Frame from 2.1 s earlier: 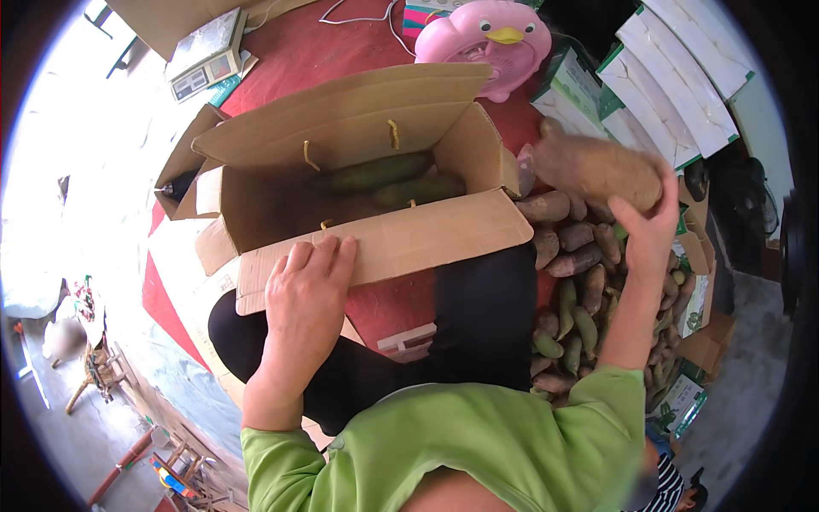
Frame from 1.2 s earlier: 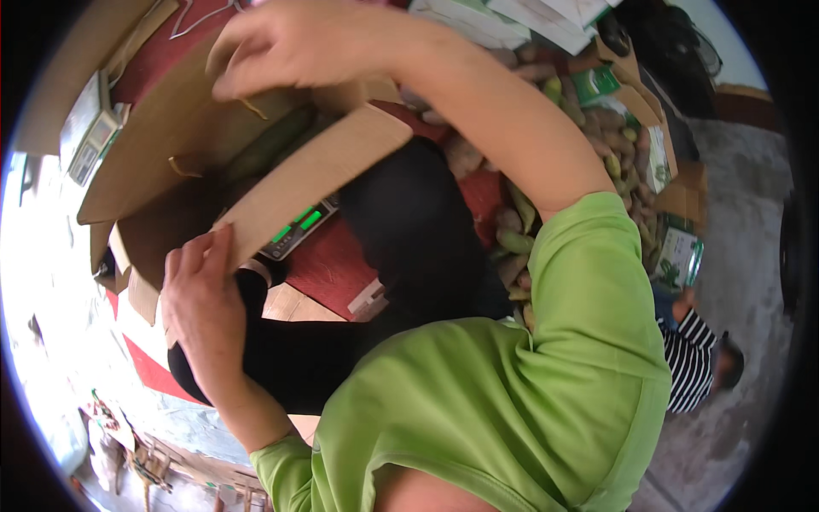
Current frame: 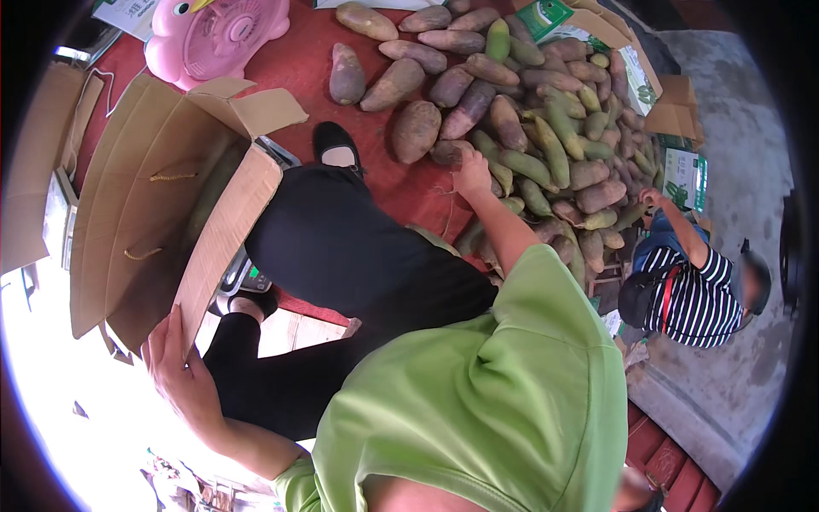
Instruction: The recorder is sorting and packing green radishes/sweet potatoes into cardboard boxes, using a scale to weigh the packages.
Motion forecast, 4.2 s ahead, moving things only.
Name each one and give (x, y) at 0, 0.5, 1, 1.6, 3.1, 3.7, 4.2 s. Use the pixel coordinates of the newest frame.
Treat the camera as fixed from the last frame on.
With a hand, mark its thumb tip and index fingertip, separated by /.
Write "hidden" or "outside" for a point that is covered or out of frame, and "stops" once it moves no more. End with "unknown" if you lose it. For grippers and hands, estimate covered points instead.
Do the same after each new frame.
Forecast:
open cardboard box with yellow handles: (173, 211) (173, 216) (171, 243) (161, 265) (171, 230) (170, 227) (170, 241)
short brown radish: (450, 154) (444, 181) (425, 142) (370, 41) (178, 251) stops
left hand: (181, 350)/(172, 309) (183, 359)/(172, 311) (199, 351)/(184, 312) (211, 344)/(187, 311) (187, 343)/(177, 302) (183, 344)/(173, 302) (196, 338)/(181, 299)
right hand: (454, 176)/(462, 153) (461, 192)/(457, 164) (449, 193)/(444, 167) (363, 67)/(375, 6) (385, 144)/(383, 129) (481, 207)/(478, 194) (473, 185)/(478, 160)

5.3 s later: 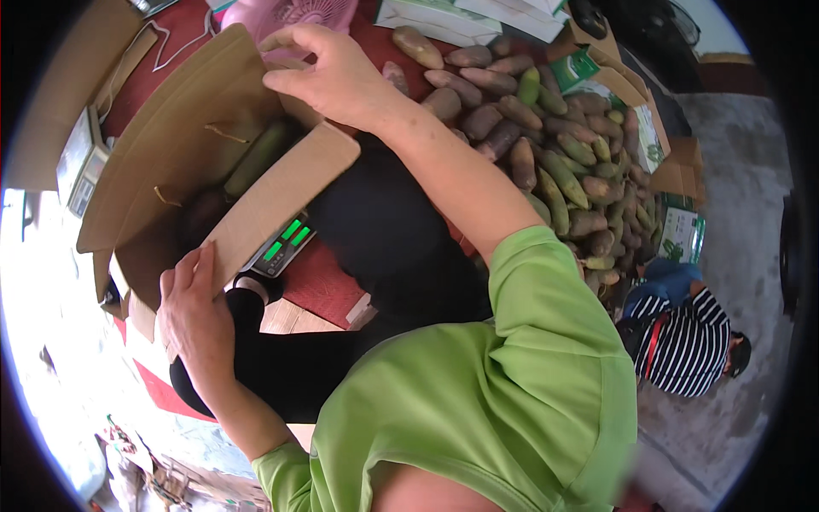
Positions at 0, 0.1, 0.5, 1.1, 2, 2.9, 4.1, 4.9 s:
open cardboard box with yellow handles: (211, 179) (222, 177) (222, 168) (220, 185) (208, 206) (213, 197) (221, 205) (204, 216)
long green radish: (504, 188) (504, 188) (504, 188) (505, 188) (457, 53) (257, 157) stops
tapered yellow-green radish: hidden hidden hidden hidden hidden (474, 208) (482, 187) (412, 46)
left hand: (205, 292)/(208, 247) (205, 292)/(207, 245) (204, 292)/(206, 245) (215, 294)/(210, 247) (218, 287)/(210, 249) (224, 296)/(206, 256) (154, 275)/(145, 254) (190, 285)/(181, 267)
right hand: (271, 84)/(271, 49) (321, 73)/(319, 49) (443, 170)/(446, 154) (518, 207)/(517, 197) (506, 59)/(520, 24) (449, 117)/(450, 104) (481, 208)/(489, 207) (457, 1)/outside

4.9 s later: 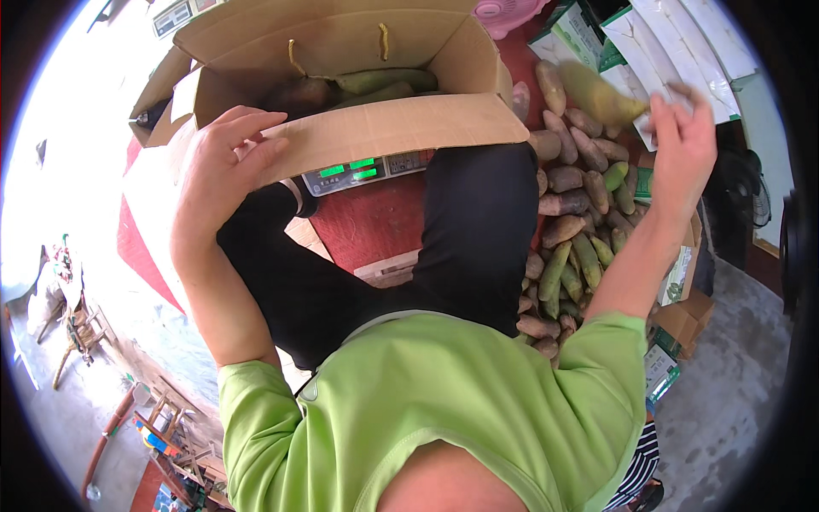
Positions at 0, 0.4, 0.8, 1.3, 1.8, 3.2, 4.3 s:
open cardboard box with yellow handles: (346, 90) (349, 91) (374, 87) (387, 89) (387, 89) (342, 83) (342, 86)
tapered yellow-green radish: (599, 96) (322, 80) (316, 95) stops
thick green radish: (554, 270) (554, 270) (554, 270) (554, 268) (554, 264) (577, 81) (386, 63)
left hand: (278, 141)/(278, 120) (282, 140)/(282, 129) (265, 138)/(272, 126) (227, 106)/(231, 92) (241, 102)/(246, 84) (281, 145)/(281, 129) (239, 111)/(243, 97)
right hand: (653, 96)/(663, 82) (397, 4)/outside (574, 121)/(575, 102) (551, 264)/(561, 264) (536, 283)/(553, 288) (581, 142)/(590, 108) (513, 228)/(512, 220)

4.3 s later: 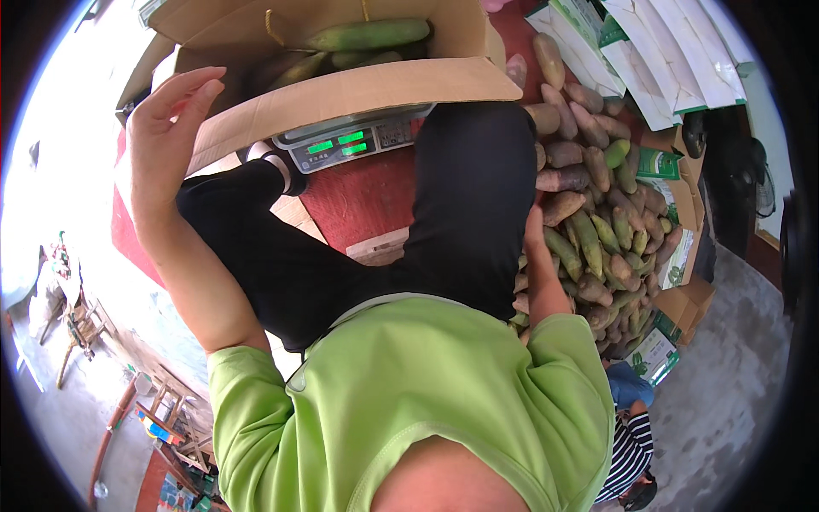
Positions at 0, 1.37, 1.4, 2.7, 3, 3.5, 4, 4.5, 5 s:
open cardboard box with yellow handles: (326, 64) (326, 64) (326, 64) (318, 44) (305, 43) (175, 87) (128, 292) (223, 354) (225, 348)
left hand: (215, 83)/(220, 70) (162, 67)/(163, 58) (147, 72)/(147, 64) (271, 129)/(275, 115) (243, 102)/(246, 107) (128, 188)/(125, 192) (141, 355)/(142, 356) (214, 397)/(214, 393) (147, 306)/(144, 297)
right hand: (512, 204)/(510, 195) (482, 246)/(480, 246) (481, 242)/(479, 242) outside outside unknown

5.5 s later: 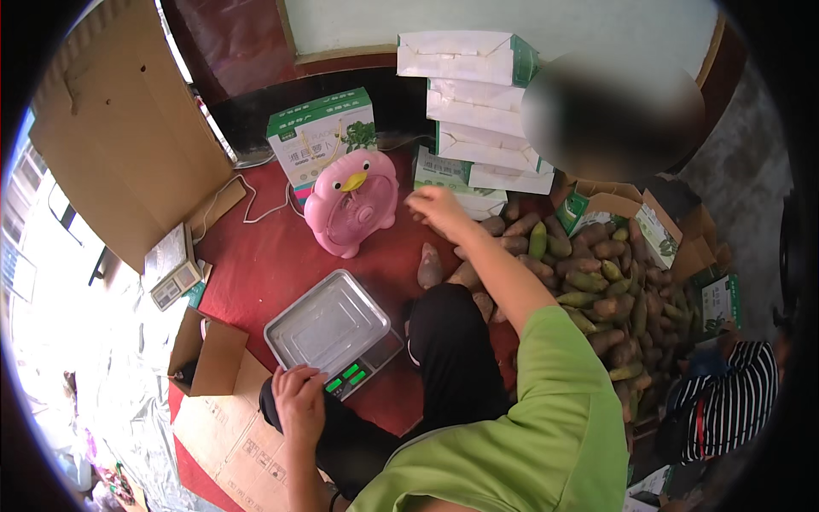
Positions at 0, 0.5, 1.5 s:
white and green carton: (467, 58) (467, 58) (442, 57)
left hand: (320, 385)/(325, 377) (350, 366)/(355, 360) (344, 362)/(346, 357)
right hand: (413, 200)/(412, 205) (502, 107)/(517, 100) (427, 83)/(437, 69)

